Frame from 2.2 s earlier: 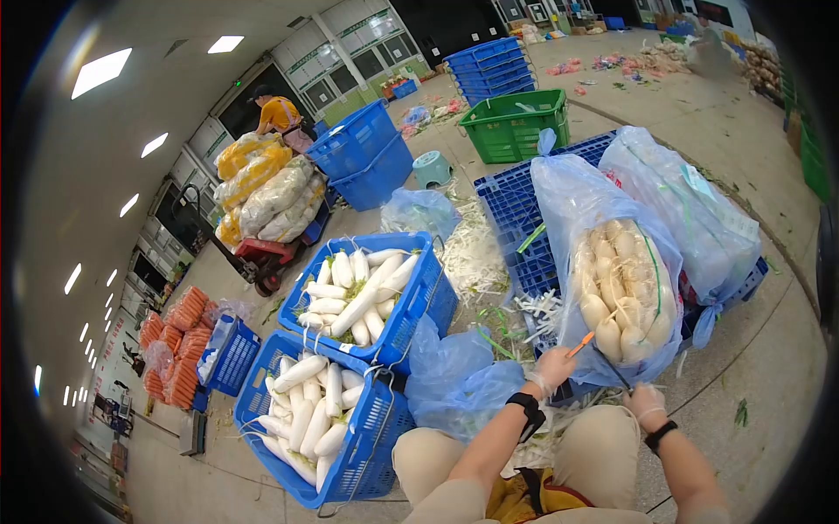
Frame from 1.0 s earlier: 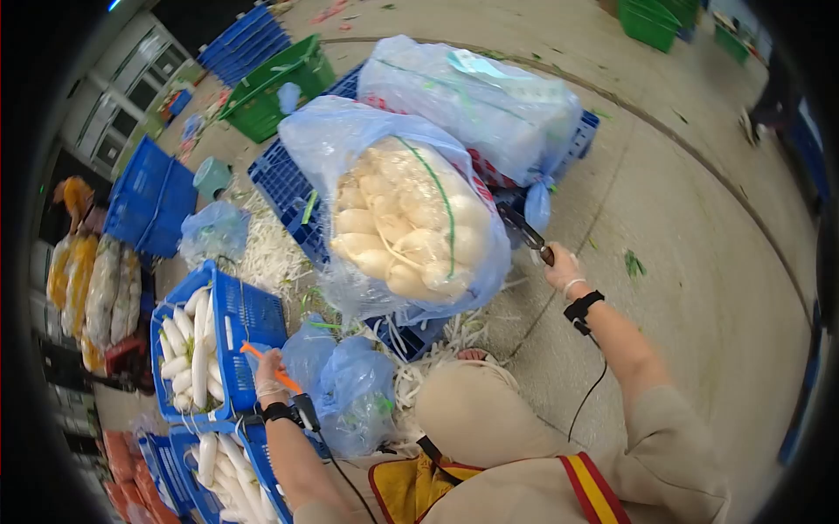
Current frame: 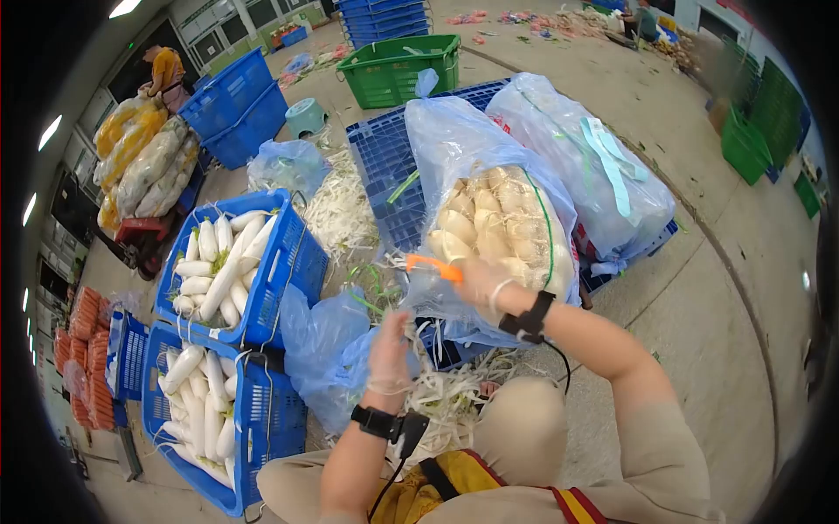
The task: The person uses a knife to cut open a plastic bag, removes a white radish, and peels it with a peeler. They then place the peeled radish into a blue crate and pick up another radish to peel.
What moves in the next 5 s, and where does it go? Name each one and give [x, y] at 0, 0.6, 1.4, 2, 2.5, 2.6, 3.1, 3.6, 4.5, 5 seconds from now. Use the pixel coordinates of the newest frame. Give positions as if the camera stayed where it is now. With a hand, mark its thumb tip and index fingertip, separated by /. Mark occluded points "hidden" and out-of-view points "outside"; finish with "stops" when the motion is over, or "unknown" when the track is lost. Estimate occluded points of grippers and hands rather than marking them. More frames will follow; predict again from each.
orange peeler: [437, 267] [440, 256] [378, 161] [353, 274] [316, 459] [337, 482] [331, 453] [322, 356] [322, 349] [327, 459]
white radish with green top: [452, 248] [466, 289] [364, 325] [202, 454] [275, 430] [289, 428] [306, 416] [320, 422] [320, 424] [293, 414]
left hand: [397, 317]/[403, 310] [368, 380]/[376, 375] [389, 377]/[425, 373] [168, 446]/[183, 410] [248, 400]/[278, 393] [268, 400]/[297, 394] [285, 389]/[320, 378] [301, 388]/[334, 383] [295, 389]/[335, 382] [261, 384]/[308, 377]
right hand: [447, 289]/[450, 282] [448, 277]/[458, 272] [353, 240]/[374, 252] [375, 302]/[396, 278] [336, 452]/[332, 442] [368, 471]/[351, 464] [361, 443]/[363, 439] [351, 370]/[352, 363] [355, 365]/[360, 363] [351, 436]/[340, 427]

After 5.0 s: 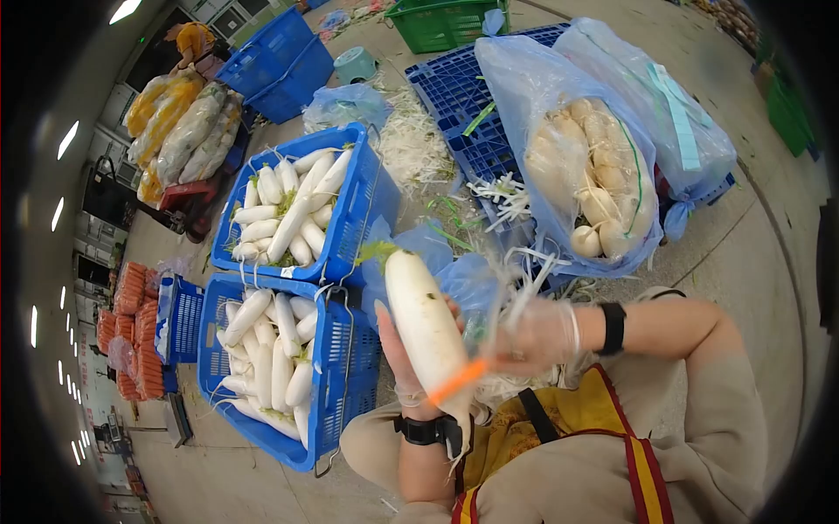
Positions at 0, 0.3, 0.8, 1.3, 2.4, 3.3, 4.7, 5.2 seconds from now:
orange peeler: [459, 380] [448, 249] [456, 359] [468, 382] [454, 312] [468, 385] [462, 360] [443, 274]
white radish with green top: [427, 327] [456, 339] [438, 331] [434, 333] [443, 333] [435, 330] [435, 333] [452, 341]
left hand: [379, 300]/[437, 287] [414, 303]/[467, 291] [398, 306]/[444, 291] [388, 306]/[436, 289] [403, 305]/[450, 291] [395, 308]/[437, 289] [402, 310]/[442, 293] [413, 310]/[459, 295]
right hand: [488, 349]/[475, 340] [480, 265]/[488, 257] [492, 347]/[492, 334] [501, 360]/[494, 358] [484, 314]/[479, 307] [488, 343]/[480, 336] [486, 354]/[486, 342] [471, 283]/[477, 277]

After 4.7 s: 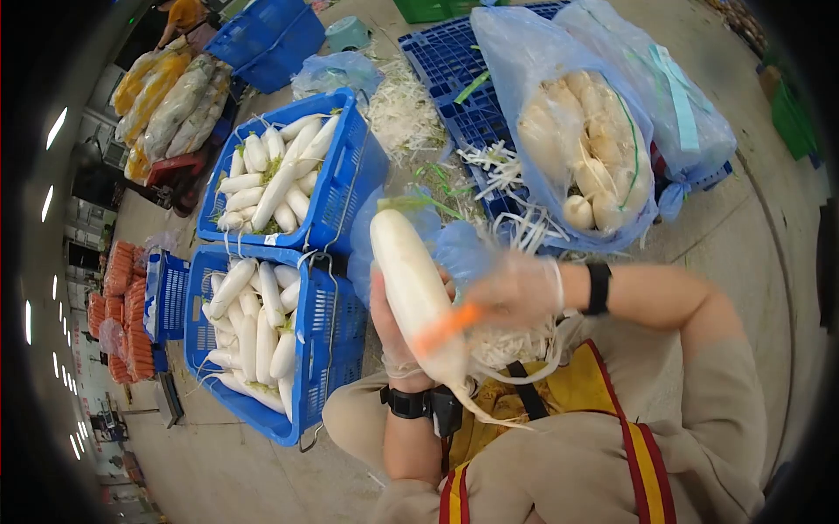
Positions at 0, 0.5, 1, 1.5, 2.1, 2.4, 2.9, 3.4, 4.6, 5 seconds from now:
orange peeler: [447, 327] [428, 237] [442, 187] [447, 208] [480, 155] [487, 164] [449, 251] [462, 179] [547, 176] [556, 174]
white radish with green top: [418, 297] [436, 306] [447, 305] [449, 283] [435, 280] [468, 284] [457, 257] [416, 288] [286, 380] [286, 380]
left hand: [383, 273]/[426, 255] [395, 273]/[444, 258] [413, 271]/[462, 258] [469, 287]/[428, 246] [456, 282]/[409, 247] [489, 302]/[461, 255] [480, 287]/[446, 247] [382, 272]/[413, 260] [281, 306]/[289, 285] [406, 265]/[408, 249]
right hand: [472, 322]/[472, 309] [458, 247]/[464, 241] [466, 208]/[466, 204] [472, 217]/[481, 212] [481, 190]/[495, 199] [460, 197]/[447, 213] [466, 207]/[467, 192] [487, 193]/[499, 160] [570, 185]/[575, 176] [583, 189]/[587, 186]

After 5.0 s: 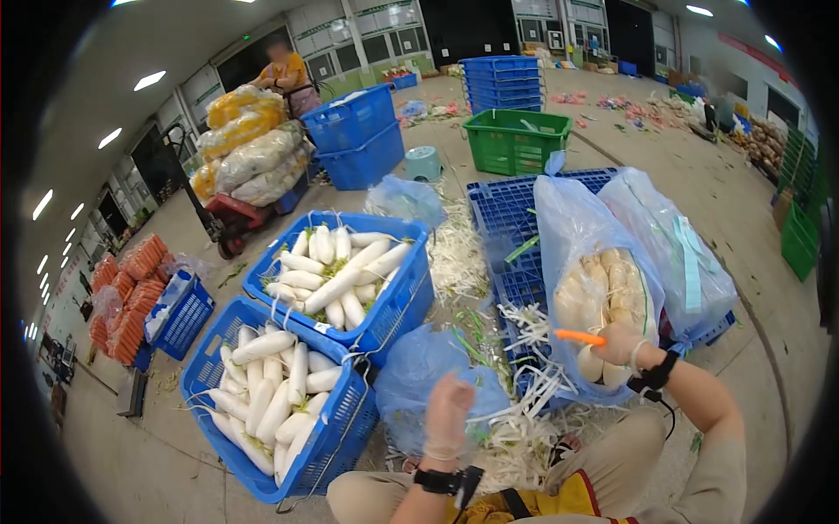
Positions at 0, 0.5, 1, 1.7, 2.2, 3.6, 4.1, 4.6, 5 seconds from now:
orange peeler: [579, 337] [490, 478] [497, 350] [562, 341] [575, 359] [534, 369] [532, 378] stops
white radish with long root: [591, 363] [463, 410] [445, 415] [431, 425] [443, 423] [447, 422] stops
left hand: [454, 385]/[457, 374] [428, 380]/[467, 374] [421, 385]/[456, 384] [413, 387]/[442, 386] [422, 386]/[452, 383] [428, 385]/[455, 383] stops
right hand: [597, 350]/[601, 347] [513, 483]/[509, 474] [484, 404]/[474, 401] [553, 375]/[549, 372] [579, 383]/[575, 382] [536, 396]/[542, 397] [534, 401]/[541, 402] stops

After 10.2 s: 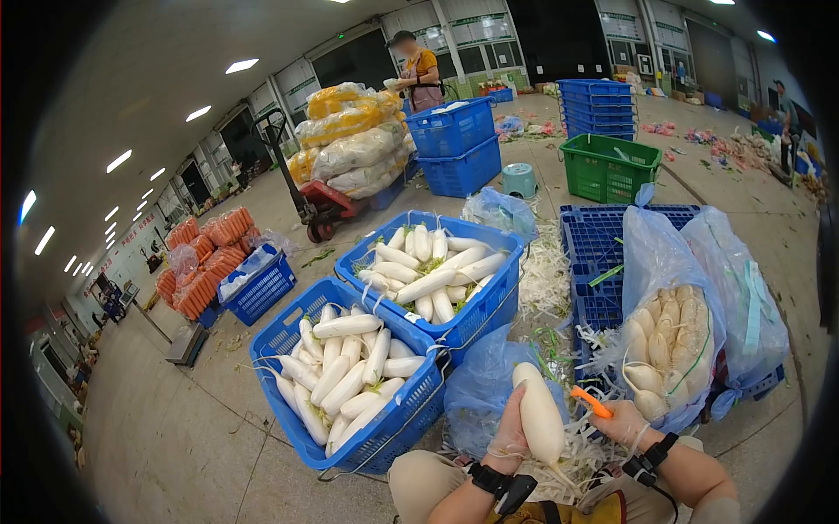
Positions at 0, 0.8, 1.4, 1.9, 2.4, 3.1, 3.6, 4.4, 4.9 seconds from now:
orange peeler: [593, 402] [589, 377] [542, 452] [555, 406] [577, 357] [547, 404] [569, 352] [567, 352] [564, 359]
white radish with long root: [540, 414] [534, 408] [533, 408] [546, 414] [557, 418] [541, 404] [555, 408] stops
left hand: [524, 384]/[545, 388] [518, 382]/[544, 389] [518, 378]/[543, 384] [534, 382]/[555, 388] [548, 386]/[569, 389] [525, 373]/[551, 378] [545, 379]/[566, 383] [542, 379]/[567, 386] [541, 373]/[570, 381]
right hand: [590, 420]/[595, 420] [594, 399]/[592, 393] [565, 450]/[565, 442] [570, 416]/[570, 409] [590, 369]/[590, 367] [564, 410]/[568, 409] [582, 367]/[583, 366] [582, 369]/[574, 368] [580, 375]/[575, 375]

